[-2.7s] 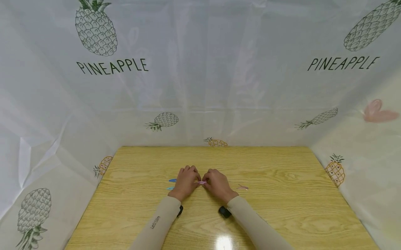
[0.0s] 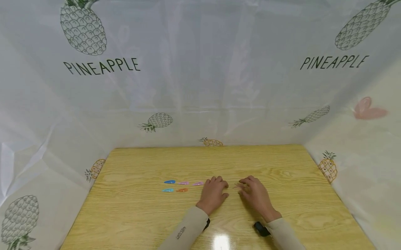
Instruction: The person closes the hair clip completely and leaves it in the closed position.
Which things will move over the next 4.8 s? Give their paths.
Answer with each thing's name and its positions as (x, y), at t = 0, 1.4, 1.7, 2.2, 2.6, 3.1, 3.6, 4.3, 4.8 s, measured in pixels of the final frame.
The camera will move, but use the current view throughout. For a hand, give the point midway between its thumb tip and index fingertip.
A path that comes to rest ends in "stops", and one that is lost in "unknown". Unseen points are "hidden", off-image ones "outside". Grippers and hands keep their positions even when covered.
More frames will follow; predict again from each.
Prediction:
pink snap hair clip: (240, 187) (232, 192) (226, 194) (218, 197) (215, 200) (213, 204) (212, 207) stops
left hand: (230, 195) (230, 196) (225, 195) (216, 201) (212, 205) (210, 208) (208, 212) stops
right hand: (242, 190) (238, 197) (232, 199) (222, 202) (218, 205) (216, 209) (214, 212) (214, 215) (212, 212)

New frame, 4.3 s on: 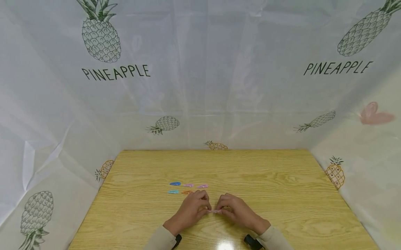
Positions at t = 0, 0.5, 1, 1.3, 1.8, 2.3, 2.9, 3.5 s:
pink snap hair clip: (215, 211) (214, 208) (212, 208) (211, 206) (210, 204) (207, 200) (203, 195) (203, 193)
left hand: (212, 217) (211, 214) (210, 214) (210, 212) (208, 209) (205, 204) (203, 199) (202, 198)
right hand: (218, 217) (216, 213) (215, 212) (214, 211) (212, 209) (209, 204) (206, 199) (206, 197)

